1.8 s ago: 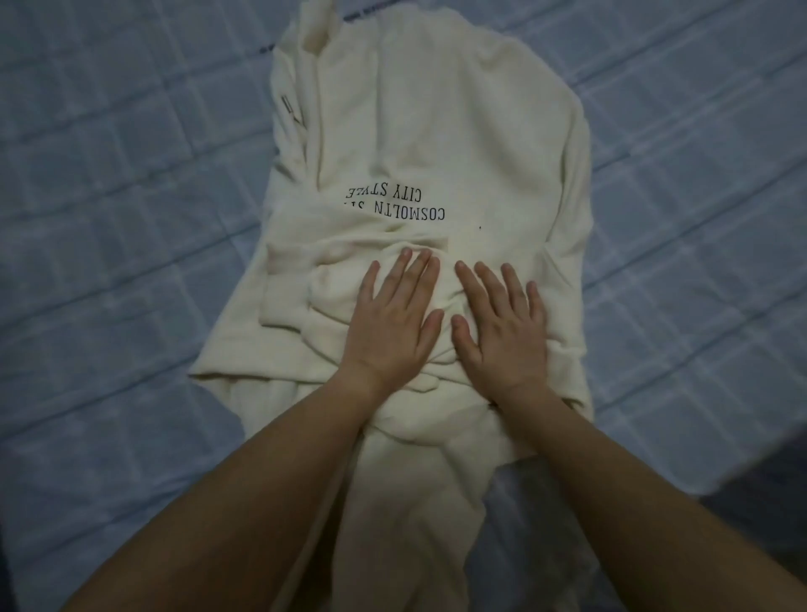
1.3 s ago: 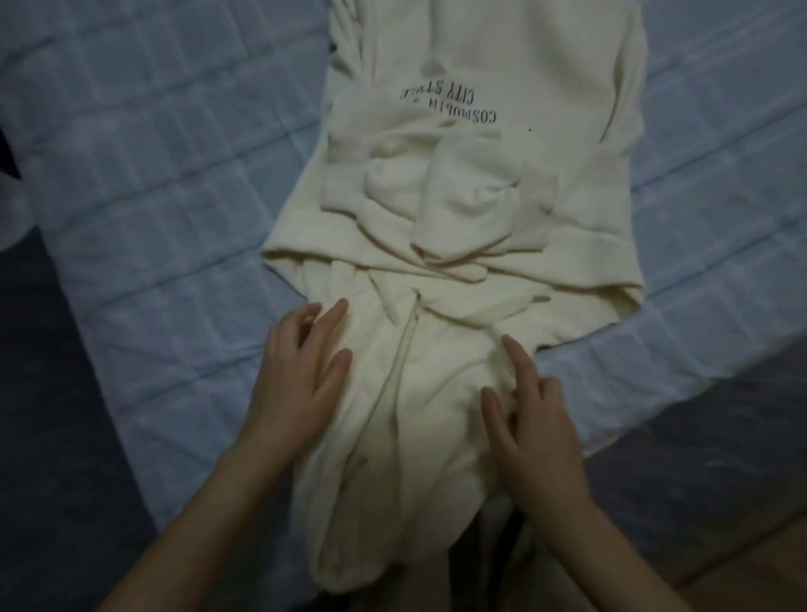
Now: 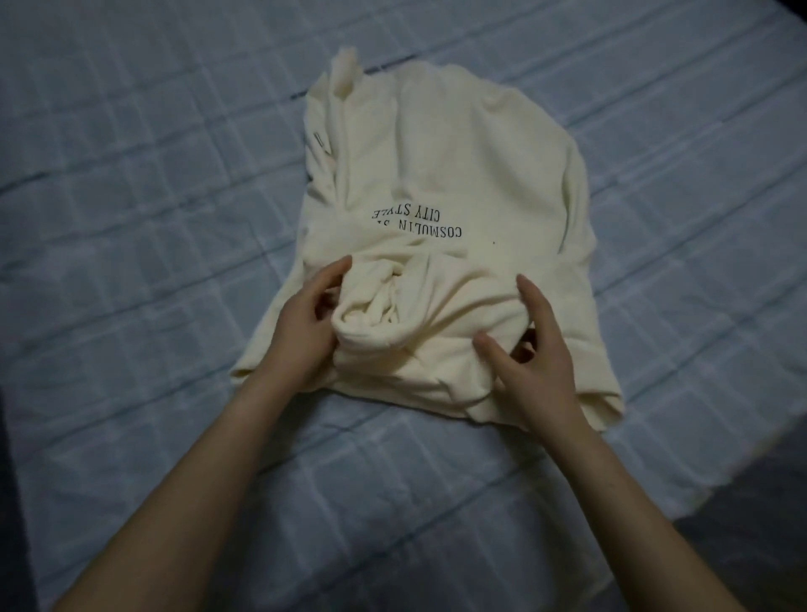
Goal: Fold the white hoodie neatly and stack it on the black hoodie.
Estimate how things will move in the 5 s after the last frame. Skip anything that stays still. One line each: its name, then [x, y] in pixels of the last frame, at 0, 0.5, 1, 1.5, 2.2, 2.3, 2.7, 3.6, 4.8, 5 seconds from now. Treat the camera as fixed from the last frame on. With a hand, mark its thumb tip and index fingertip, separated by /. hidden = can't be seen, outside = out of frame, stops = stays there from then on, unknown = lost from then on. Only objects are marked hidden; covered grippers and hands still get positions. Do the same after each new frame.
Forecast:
white hoodie: [441, 259] [440, 255] [447, 246] [442, 252] [447, 247] [447, 253] [452, 275] [449, 240] [461, 337] [459, 342]
left hand: [352, 300]/[352, 260] [370, 327]/[351, 268] [401, 221]/[406, 187] [407, 249]/[405, 214] [324, 346]/[322, 291] [333, 366]/[323, 303] [351, 420]/[329, 352] [314, 123]/[310, 100] [330, 351]/[345, 305] [338, 349]/[354, 303]
right hand: [481, 336]/[519, 279] [463, 360]/[502, 321] [469, 196]/[470, 150] [445, 234]/[446, 202] [558, 421]/[556, 350] [587, 426]/[578, 356] [596, 428]/[586, 362] [521, 100]/[509, 88] [586, 371]/[555, 320] [570, 369]/[539, 333]

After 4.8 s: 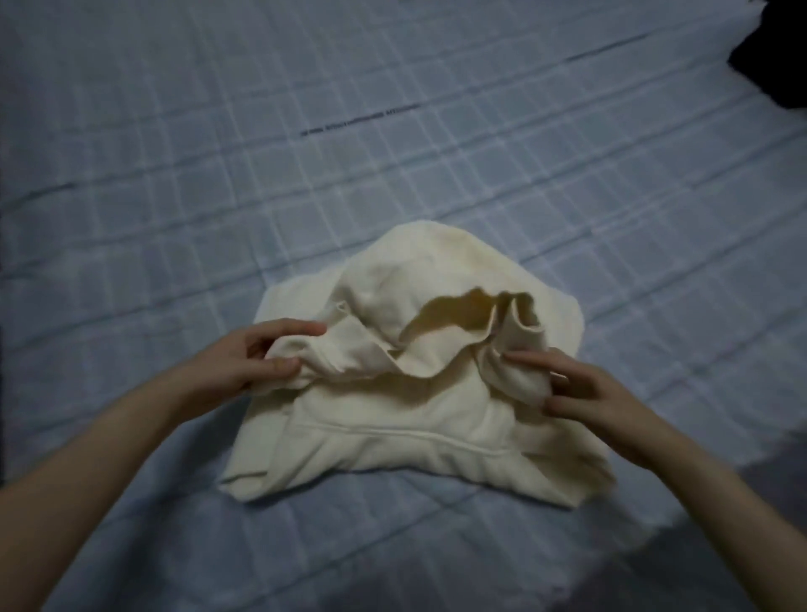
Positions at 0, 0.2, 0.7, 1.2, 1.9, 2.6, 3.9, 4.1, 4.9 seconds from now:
white hoodie: [422, 366] [421, 371] [423, 373] [422, 364] [419, 383] [420, 383] [422, 378] [424, 384] [415, 391]
left hand: [304, 369]/[323, 328] [313, 368]/[332, 327] [316, 295]/[340, 273] [385, 405]/[381, 359] [289, 449]/[304, 435] [413, 359]/[416, 314] [290, 391]/[284, 357] [279, 400]/[273, 363] [324, 415]/[271, 310]
right hand: [533, 407]/[507, 358] [521, 404]/[493, 368] [559, 295]/[540, 275] [471, 386]/[518, 335] [594, 472]/[561, 447] [440, 350]/[442, 305] [394, 382]/[391, 333] [398, 390]/[392, 343] [405, 387]/[403, 338]

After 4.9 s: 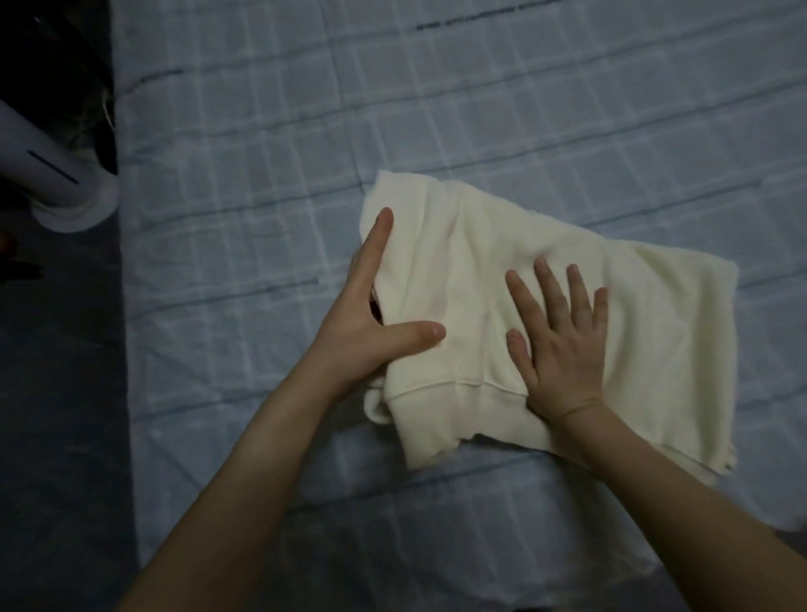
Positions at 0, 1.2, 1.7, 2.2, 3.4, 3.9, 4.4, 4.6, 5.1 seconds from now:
white hoodie: [536, 328] [678, 347] [677, 346] [678, 347] [698, 356] [712, 376] [701, 370] [693, 367] [702, 387]
left hand: [443, 335]/[395, 212] [738, 429]/[774, 331] [728, 422]/[789, 321] [728, 422]/[797, 316] [692, 326]/[674, 261] [754, 361]/[772, 299] [701, 353]/[716, 295] [701, 349]/[716, 294] [670, 378]/[598, 293]
right hand: [512, 325]/[517, 272] [718, 408]/[716, 359] [715, 407]/[713, 360] [806, 395]/[800, 349] [787, 342]/[776, 330] [793, 386]/[790, 405] [739, 352]/[760, 307] [730, 347]/[743, 304] [733, 412]/[805, 371]

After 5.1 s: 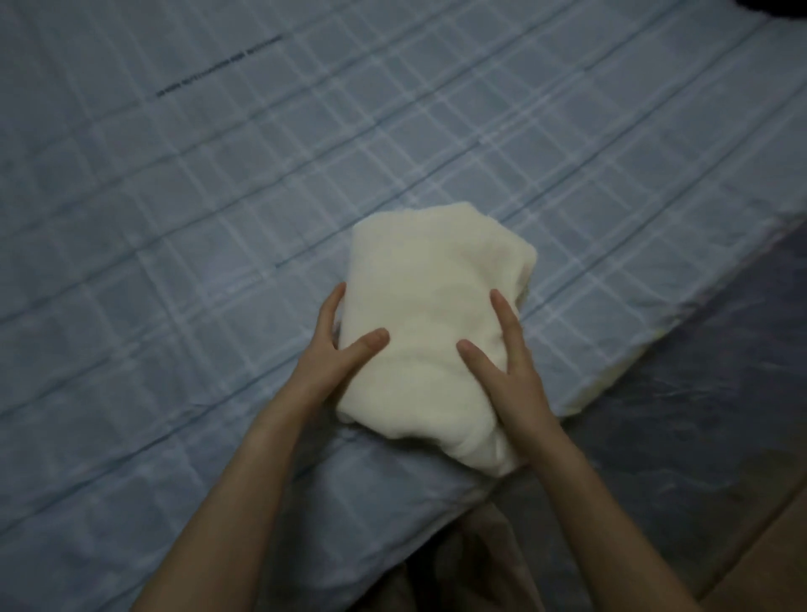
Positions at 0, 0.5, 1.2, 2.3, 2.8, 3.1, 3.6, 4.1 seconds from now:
white hoodie: [431, 331] outside hidden outside outside outside outside outside
left hand: [390, 336]/[348, 280] outside/[213, 409] unknown
right hand: [458, 342]/[492, 290] outside/[713, 564] unknown

